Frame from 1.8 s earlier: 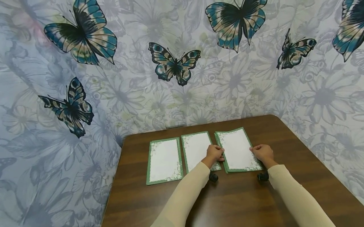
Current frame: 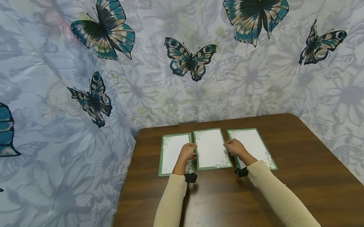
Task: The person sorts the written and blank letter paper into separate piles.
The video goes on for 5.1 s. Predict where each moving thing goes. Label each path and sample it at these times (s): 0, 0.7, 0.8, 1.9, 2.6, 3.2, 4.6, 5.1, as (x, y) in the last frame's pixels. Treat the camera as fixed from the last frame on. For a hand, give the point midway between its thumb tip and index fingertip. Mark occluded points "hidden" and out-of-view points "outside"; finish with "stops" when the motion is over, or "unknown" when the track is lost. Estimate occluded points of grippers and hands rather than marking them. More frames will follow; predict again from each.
green-bordered letter paper: (212, 149) (213, 148) (213, 147) (212, 144) (198, 144) (178, 150) (176, 153) (178, 153)
left hand: (196, 145) (198, 145) (199, 145) (193, 142) (182, 145) (163, 149) (159, 151) (178, 151)
right hand: (226, 144) (227, 145) (227, 144) (226, 141) (212, 140) (193, 150) (191, 152) (212, 148)

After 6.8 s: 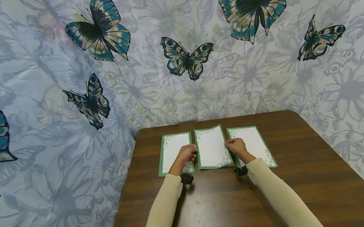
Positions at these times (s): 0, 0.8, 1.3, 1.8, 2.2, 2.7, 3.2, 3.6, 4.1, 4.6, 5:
green-bordered letter paper: (213, 148) (220, 143) (240, 141) (251, 143) (253, 145) stops
left hand: (195, 146) (206, 146) (225, 143) (236, 146) (237, 149) (231, 148) (205, 144) (195, 143) (196, 144) (196, 143) (199, 143)
right hand: (226, 144) (235, 142) (256, 141) (268, 144) (270, 146) (270, 148) (254, 139) (228, 143) stops

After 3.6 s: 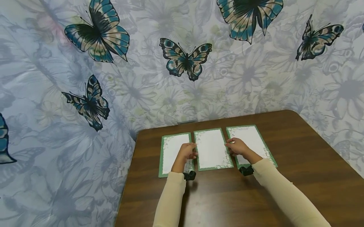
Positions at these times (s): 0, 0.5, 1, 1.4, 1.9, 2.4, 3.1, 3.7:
green-bordered letter paper: (213, 149) (212, 148) (213, 148) (213, 148) (212, 147) (207, 149) (196, 145) hidden
left hand: (195, 144) (195, 145) (195, 143) (199, 143) (197, 143) (191, 142) (180, 144) unknown
right hand: (227, 143) (226, 143) (227, 144) (226, 144) (227, 145) (221, 144) (210, 143) unknown

